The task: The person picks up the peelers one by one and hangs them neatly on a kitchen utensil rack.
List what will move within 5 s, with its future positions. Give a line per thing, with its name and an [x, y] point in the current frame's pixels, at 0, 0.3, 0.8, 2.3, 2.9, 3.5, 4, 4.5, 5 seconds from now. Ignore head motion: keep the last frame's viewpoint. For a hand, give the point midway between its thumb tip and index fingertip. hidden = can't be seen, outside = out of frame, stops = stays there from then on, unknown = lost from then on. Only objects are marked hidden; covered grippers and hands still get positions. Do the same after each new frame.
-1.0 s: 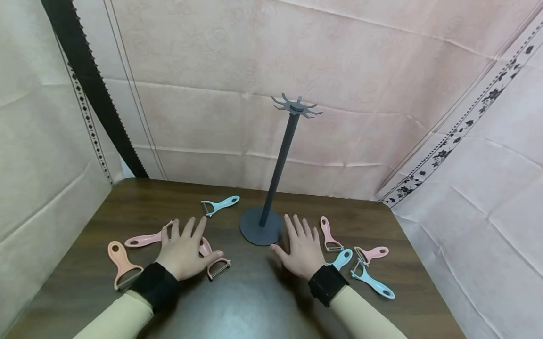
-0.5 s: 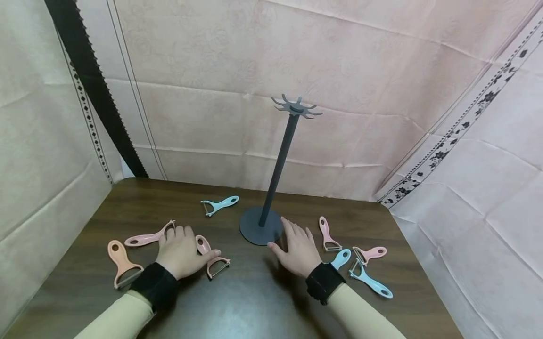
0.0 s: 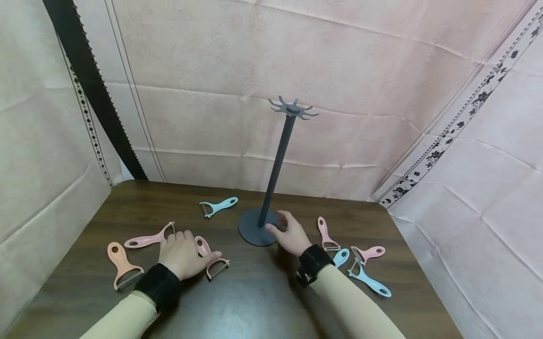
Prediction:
pink peeler: [208, 255] [208, 255] [209, 256] [208, 252] [210, 250] [218, 179] [233, 150] [251, 124] [269, 116]
left hand: [201, 247] [200, 247] [203, 246] [204, 256] [208, 249] [216, 178] [234, 150] [254, 125] [271, 117]
right hand: [270, 219] [262, 217] [256, 222] stops

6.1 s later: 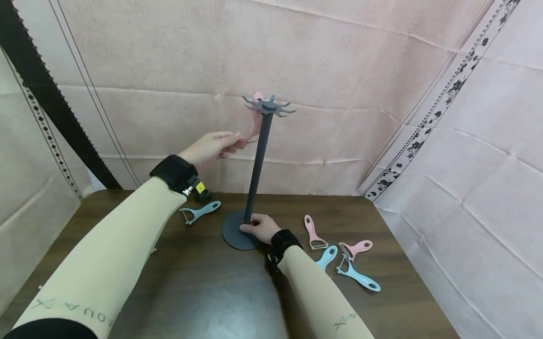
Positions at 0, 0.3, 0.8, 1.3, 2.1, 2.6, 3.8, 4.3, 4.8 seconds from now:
light blue peeler: [200, 212] [200, 212] [200, 212] [202, 210] [194, 212] [195, 216] [182, 169] [202, 148] [223, 125]
left hand: [239, 138] [218, 164] [202, 205] [198, 212] [191, 216] [192, 217] [179, 169] [198, 146] [219, 123]

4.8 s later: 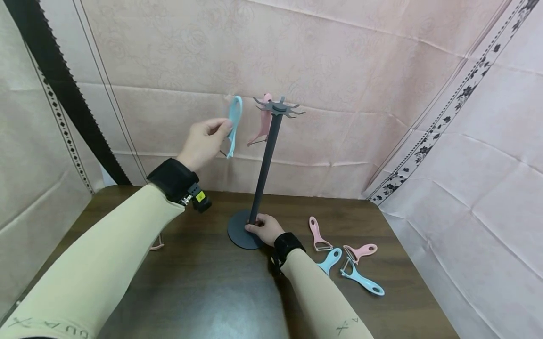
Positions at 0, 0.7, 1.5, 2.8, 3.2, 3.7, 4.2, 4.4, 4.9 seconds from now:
light blue peeler: [232, 125] [242, 118] [247, 119] [252, 125] stops
pink peeler: [156, 246] [156, 246] [156, 246] [156, 246] [156, 246] [156, 246] [156, 246] [144, 246] [140, 248]
left hand: [229, 122] [238, 116] [243, 117] [230, 141] [205, 176] [165, 221] [132, 248] [129, 252] [126, 255]

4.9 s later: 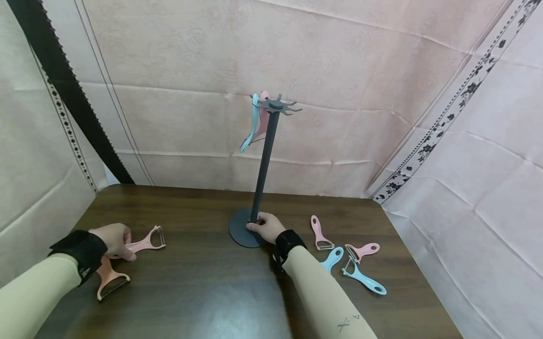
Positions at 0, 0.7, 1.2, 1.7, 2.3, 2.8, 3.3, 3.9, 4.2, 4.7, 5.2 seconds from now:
pink peeler: [139, 245] [139, 242] [149, 234] [158, 210] [181, 187] [184, 185] [186, 186] [197, 168] [209, 155] [229, 137] [241, 127]
left hand: [128, 253] [128, 253] [141, 236] [153, 207] [172, 180] [181, 175] [182, 173] [191, 155] [204, 141] [225, 122] [236, 112]

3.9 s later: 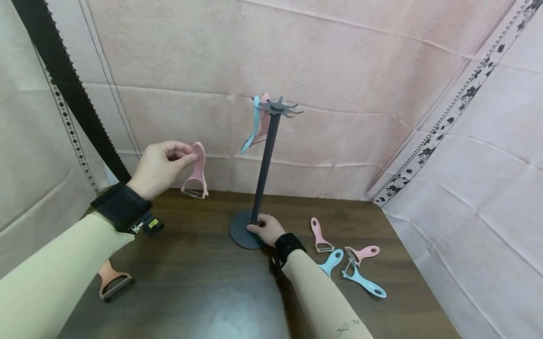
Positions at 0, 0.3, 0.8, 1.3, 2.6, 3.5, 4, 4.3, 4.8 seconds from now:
pink peeler: [199, 169] [210, 156] [231, 138] [243, 129] [253, 132] stops
left hand: [192, 156] [205, 142] [227, 123] [238, 114] [249, 116] [242, 128] [179, 184] [127, 220] [119, 255]

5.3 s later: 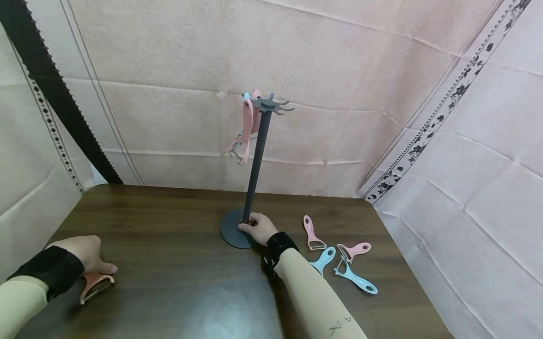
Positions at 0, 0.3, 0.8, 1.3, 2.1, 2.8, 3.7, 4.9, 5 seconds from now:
orange peeler: [93, 279] [93, 276] [104, 271] [107, 269] [109, 271] [143, 209] [169, 182] [198, 166] [204, 161]
left hand: [104, 266] [106, 267] [111, 266] [104, 273] [106, 276] [153, 213] [178, 187] [206, 171] [210, 166]

